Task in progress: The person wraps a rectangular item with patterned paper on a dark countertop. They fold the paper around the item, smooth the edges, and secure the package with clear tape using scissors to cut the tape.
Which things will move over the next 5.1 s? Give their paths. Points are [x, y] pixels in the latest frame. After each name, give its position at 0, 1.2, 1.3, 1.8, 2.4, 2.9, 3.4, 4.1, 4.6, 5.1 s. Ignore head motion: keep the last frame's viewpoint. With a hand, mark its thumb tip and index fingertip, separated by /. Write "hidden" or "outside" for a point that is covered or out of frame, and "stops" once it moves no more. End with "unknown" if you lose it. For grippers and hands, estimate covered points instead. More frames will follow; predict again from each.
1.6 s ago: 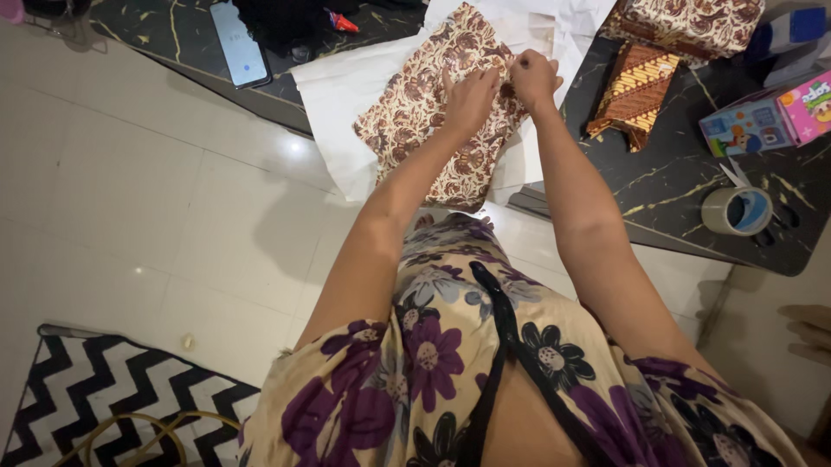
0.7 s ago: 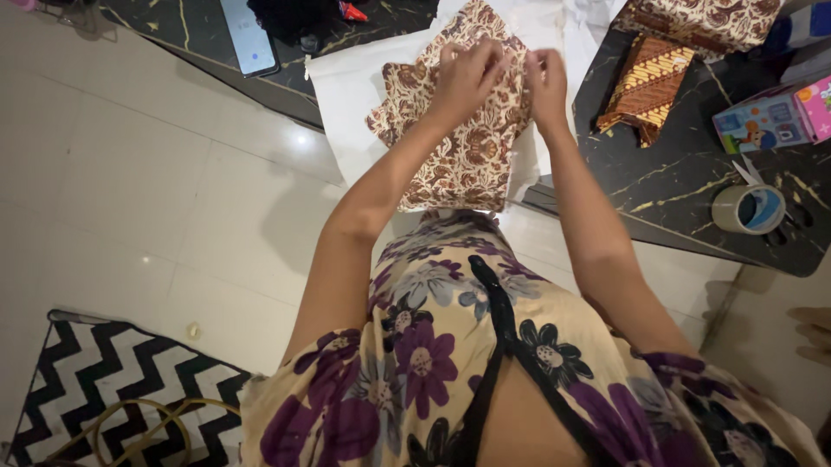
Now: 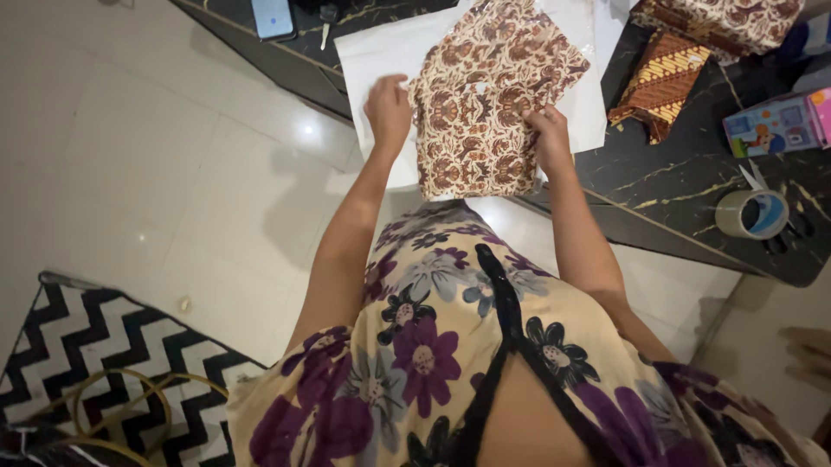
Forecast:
brown floral wrapping paper sheet: [476, 132] [489, 139] [505, 138] [677, 91] [545, 40] [513, 52] [572, 94] [586, 111] stops
brown and gold striped gift package: [660, 83] [660, 83] [660, 83] [660, 83] [660, 83] [660, 83] outside [645, 12] outside outside
left hand: [400, 89]/[404, 76] [417, 89]/[420, 71] [419, 87]/[420, 68] [495, 81]/[480, 48] [465, 49]/[479, 29] [416, 30]/[444, 17] [514, 50]/[528, 43] [580, 46]/[593, 3] [548, 9]/outside [550, 6]/outside
right hand: [527, 114]/[527, 108] [533, 151]/[534, 149] [560, 144]/[564, 147] [705, 116]/[712, 111] [615, 84]/[618, 73] [565, 36]/[603, 19] outside [593, 12]/[604, 30] outside [575, 14]/outside

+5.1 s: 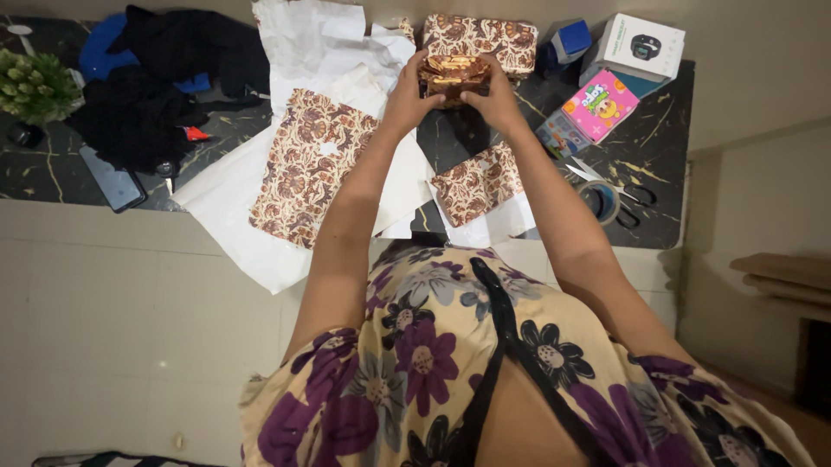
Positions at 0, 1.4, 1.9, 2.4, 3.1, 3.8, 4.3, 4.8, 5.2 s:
brown floral wrapping paper sheet: [480, 195] [480, 195] [516, 165] [512, 167] [487, 170] [509, 159] [529, 165] [521, 154] [517, 155]
brown and gold striped gift package: [454, 78] [468, 66] stops
white smartwatch box: [639, 49] [639, 49] [651, 21] [624, 46] [571, 93] [537, 148] stops
pink and blue carton: [591, 113] [650, 75] [634, 102] stops
left hand: [440, 99]/[422, 53] [525, 128]/[547, 105] [518, 198]/[518, 140] [505, 165]/[503, 157] [500, 154]/[499, 154] [491, 141]/[486, 145] [506, 153]/[494, 154] [512, 191]/[496, 181] [507, 187]/[507, 173]
right hand: [464, 98]/[480, 57] [601, 100]/[623, 75] [612, 47]/[641, 2] unknown

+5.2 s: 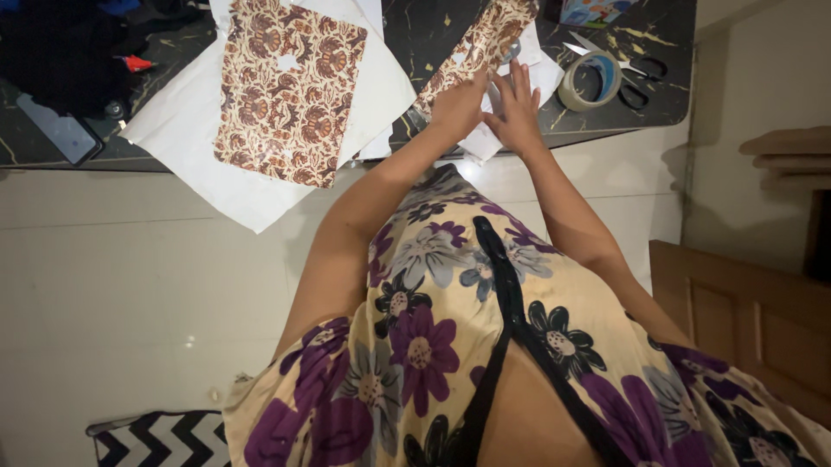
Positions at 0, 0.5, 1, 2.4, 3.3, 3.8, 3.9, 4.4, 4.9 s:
brown floral wrapping paper sheet: [487, 71] [489, 71] [501, 72] [477, 66] [484, 62] [482, 61] [480, 62] [465, 62] [462, 64]
white smartwatch box: [506, 62] hidden hidden [499, 31] hidden hidden hidden hidden hidden
left hand: [482, 112]/[482, 94] [475, 122]/[480, 115] [483, 117]/[484, 112] [418, 58]/[421, 48] [475, 63]/[480, 51] [464, 77]/[457, 40] [463, 81]/[455, 40] [459, 60]/[446, 38] [458, 54]/[441, 40]
right hand: [483, 120]/[494, 74] [485, 118]/[498, 80] [490, 120]/[502, 81] [474, 60]/[507, 21] [492, 79]/[503, 66] [513, 54]/[500, 68] [504, 53]/[499, 68] [479, 68]/[484, 77] [476, 73]/[482, 71]

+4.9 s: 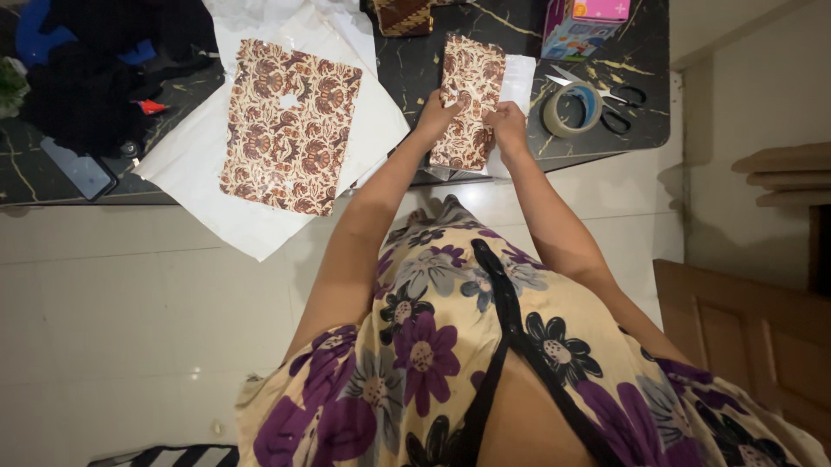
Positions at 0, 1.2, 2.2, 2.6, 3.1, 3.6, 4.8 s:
brown floral wrapping paper sheet: [473, 104] [468, 110] stops
left hand: [469, 94]/[451, 81] [476, 125]/[480, 95] [480, 149]/[480, 107] [476, 145]/[479, 103] [476, 155]/[482, 110] [474, 151]/[482, 109] [473, 142]/[477, 110]
right hand: [485, 111]/[490, 108] [488, 111]/[485, 89] [503, 110]/[505, 91] [511, 124]/[535, 104] [451, 67]/[470, 50] [467, 58]/[488, 54] [511, 122]/[520, 125]

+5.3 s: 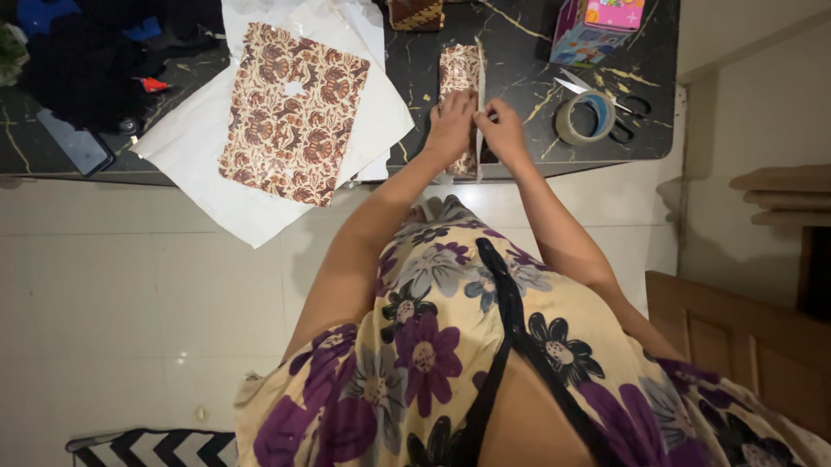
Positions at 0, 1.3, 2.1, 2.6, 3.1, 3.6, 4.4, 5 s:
brown floral wrapping paper sheet: [460, 109] [468, 111] [465, 112] [468, 111] [469, 101] [470, 95] [472, 90] [472, 109]
roll of clear tape: [584, 118] [584, 118] [584, 118] [584, 118] [584, 118] [584, 118] [589, 90] [619, 20]
left hand: [469, 124]/[474, 96] [458, 111]/[449, 103] [454, 105]/[444, 111] [456, 104]/[451, 103] [452, 99]/[459, 76] [460, 102]/[466, 81] [485, 90]/[487, 65] [575, 90]/[578, 71]
right hand: [477, 114]/[486, 116] [481, 124]/[471, 118] [476, 122]/[479, 103] [480, 121]/[489, 103] [479, 119]/[488, 90] [482, 112]/[488, 86] [578, 116]/[587, 108] [635, 81]/[674, 40]

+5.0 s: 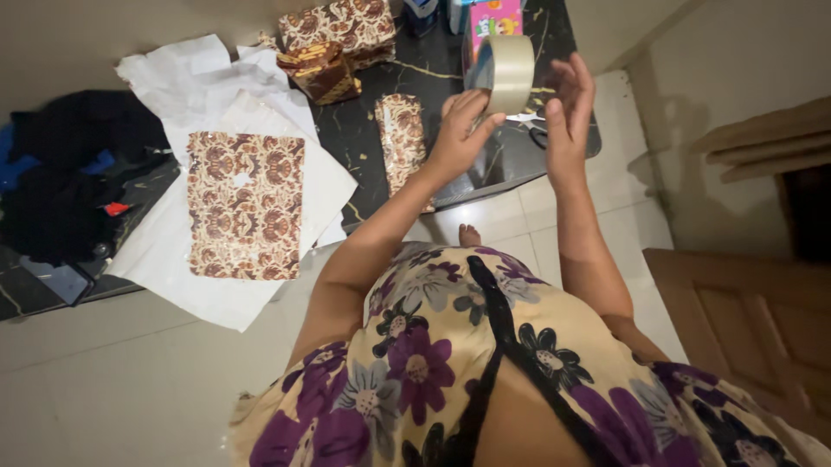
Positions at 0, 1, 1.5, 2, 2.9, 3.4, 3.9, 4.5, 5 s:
roll of clear tape: [501, 74] [536, 89] [533, 90] [540, 98] [545, 87] [535, 81] [523, 89] [525, 96] [520, 107]
left hand: [501, 119]/[500, 102] [468, 68]/[526, 65] [472, 67]/[524, 62] [530, 122]/[528, 98] [523, 103]/[512, 85] [540, 121]/[526, 98] [532, 120]/[521, 88] [539, 116]/[524, 85] [530, 118]/[518, 93]
right hand: [548, 101]/[570, 60] [533, 123]/[529, 100] [535, 115]/[536, 112] [563, 92]/[551, 100] [553, 103]/[583, 61] [564, 90]/[572, 72] [557, 89]/[562, 83] [552, 95]/[563, 83] [542, 93]/[550, 90]

